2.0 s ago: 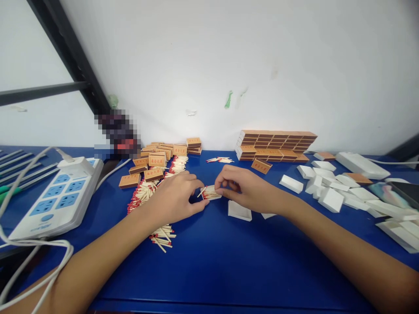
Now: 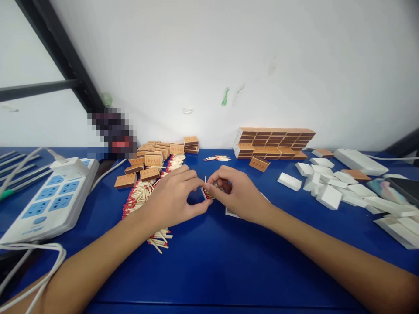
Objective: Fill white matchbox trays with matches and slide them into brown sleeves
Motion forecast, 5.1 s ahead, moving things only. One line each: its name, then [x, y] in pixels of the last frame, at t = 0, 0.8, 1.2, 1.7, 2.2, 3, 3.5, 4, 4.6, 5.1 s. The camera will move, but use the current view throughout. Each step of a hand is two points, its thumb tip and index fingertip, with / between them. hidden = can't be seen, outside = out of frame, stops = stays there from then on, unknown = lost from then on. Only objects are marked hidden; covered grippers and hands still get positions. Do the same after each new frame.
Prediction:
right hand: [206, 185]/[209, 190] [210, 189]/[214, 187] [213, 186]/[217, 188] [225, 164]/[227, 165] [226, 173]/[227, 176] [226, 162]/[227, 163] [229, 159]/[227, 160] [228, 162]/[229, 166] [224, 164]/[220, 161] [227, 163]/[227, 164]

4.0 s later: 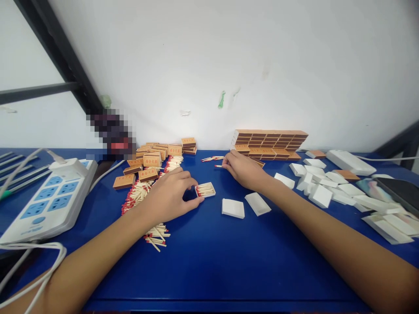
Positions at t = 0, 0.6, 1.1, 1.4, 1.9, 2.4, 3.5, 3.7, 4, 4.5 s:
small bunch of red-tipped matches: hidden hidden [221, 162] [222, 165] [220, 172] [221, 171] [224, 162] [222, 163] [221, 164] [206, 186]
right hand: [225, 163]/[226, 167] [220, 165]/[217, 162] [224, 164]/[224, 165] [225, 166]/[227, 168] [223, 173]/[227, 175] [225, 171]/[228, 172] [226, 164]/[229, 165] [227, 164]/[229, 167] [226, 165]/[228, 168] [214, 187]/[217, 189]

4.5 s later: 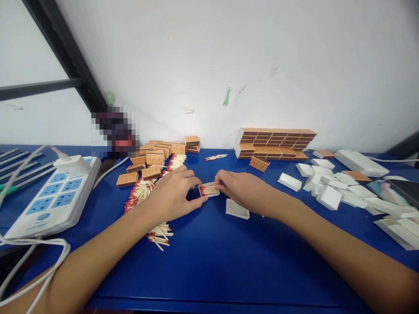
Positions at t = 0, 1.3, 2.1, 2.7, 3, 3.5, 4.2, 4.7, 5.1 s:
small bunch of red-tipped matches: hidden [218, 160] [228, 170] [211, 186] hidden hidden hidden hidden hidden
right hand: [218, 186]/[221, 189] [224, 159]/[223, 160] [231, 171]/[233, 172] [218, 182]/[222, 186] [212, 190]/[217, 193] [215, 190]/[220, 193] [215, 192]/[219, 195] [215, 193]/[212, 199] [215, 197]/[209, 202]

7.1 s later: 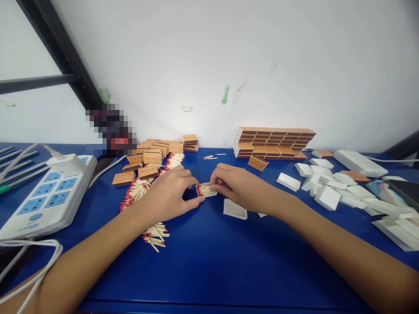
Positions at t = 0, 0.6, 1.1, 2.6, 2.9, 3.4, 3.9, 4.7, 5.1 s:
white matchbox tray with matches: [206, 190] [207, 191] [208, 193] [207, 193] [208, 194] [208, 192] [208, 191] [206, 184] [206, 177]
brown matchbox sleeve: [258, 163] [258, 163] [258, 163] [258, 163] [258, 163] [255, 158] [244, 179] [222, 179] [223, 173]
left hand: [203, 198]/[199, 188] [204, 199]/[200, 191] [205, 199]/[200, 192] [204, 200]/[200, 191] [204, 200]/[200, 191] [204, 200]/[200, 191] [204, 198]/[200, 189] [203, 191]/[200, 183] [204, 184]/[199, 178]
right hand: [212, 185]/[215, 189] [213, 189]/[214, 191] [211, 187]/[209, 190] [211, 189]/[216, 192] [209, 188]/[217, 190] [240, 156]/[248, 159] [246, 168]/[247, 165] [225, 188]/[222, 179] [226, 183]/[225, 171]

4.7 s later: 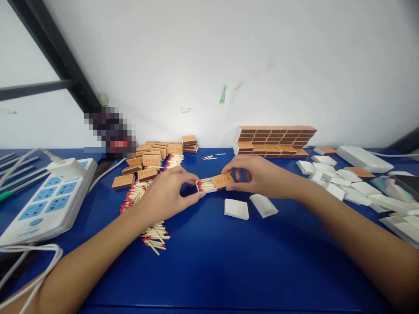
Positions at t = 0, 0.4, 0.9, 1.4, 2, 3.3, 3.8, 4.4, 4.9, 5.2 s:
white matchbox tray with matches: [206, 186] [206, 179] [203, 174] [204, 173] hidden hidden hidden hidden hidden hidden
brown matchbox sleeve: [223, 181] [224, 175] [223, 170] [222, 168] [211, 181] [305, 150] [301, 150] stops
white matchbox tray: [236, 208] [236, 208] [236, 208] [236, 208] [236, 208] [236, 208] [236, 208] [236, 208] [220, 212] [209, 200]
left hand: [203, 193]/[201, 185] [204, 187]/[199, 180] [203, 180]/[197, 177] [204, 180]/[199, 175] [209, 193]/[204, 177] [207, 190]/[206, 187] [207, 191]/[207, 189] [214, 208]/[214, 188] [221, 226]/[218, 221] [209, 209]/[207, 201]
right hand: [226, 190]/[223, 180] [226, 185]/[225, 172] [225, 178]/[225, 166] [223, 176]/[223, 163] [214, 191]/[215, 174] [306, 151]/[311, 149] [297, 153]/[308, 149] [273, 182]/[278, 173] [226, 165]/[223, 163] [219, 158]/[221, 157]

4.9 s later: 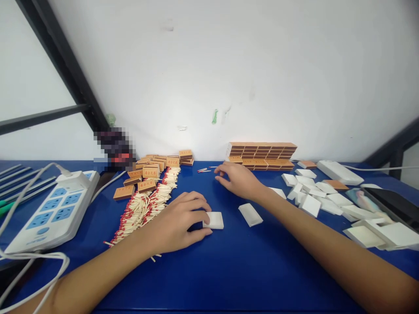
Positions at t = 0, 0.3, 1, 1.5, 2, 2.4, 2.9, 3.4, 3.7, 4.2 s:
white matchbox tray: [213, 221] [203, 209] [200, 205] [194, 193] [194, 194] [192, 192] [194, 194] [191, 191] [190, 191] [190, 187]
few red-tipped matches: [204, 170] [204, 170] [202, 172] [200, 172] [201, 173] [191, 188] hidden hidden hidden hidden
single red-tipped match: hidden hidden hidden hidden hidden hidden [202, 171] [191, 187] hidden hidden
left hand: [213, 233]/[210, 228] [203, 218]/[201, 210] [199, 215]/[194, 203] [191, 200]/[185, 194] [192, 200]/[186, 194] [189, 199]/[184, 193] [192, 200]/[187, 194] [190, 198]/[184, 192] [187, 195]/[182, 193] [188, 194]/[182, 189]
right hand: [219, 177]/[217, 175] [214, 170]/[216, 169] [206, 172]/[209, 172] [203, 174]/[208, 176] [205, 174]/[209, 175] [194, 188]/[198, 189] [206, 171]/[205, 172] [197, 184]/[197, 187] [185, 191]/[188, 192] [157, 253]/[166, 248]

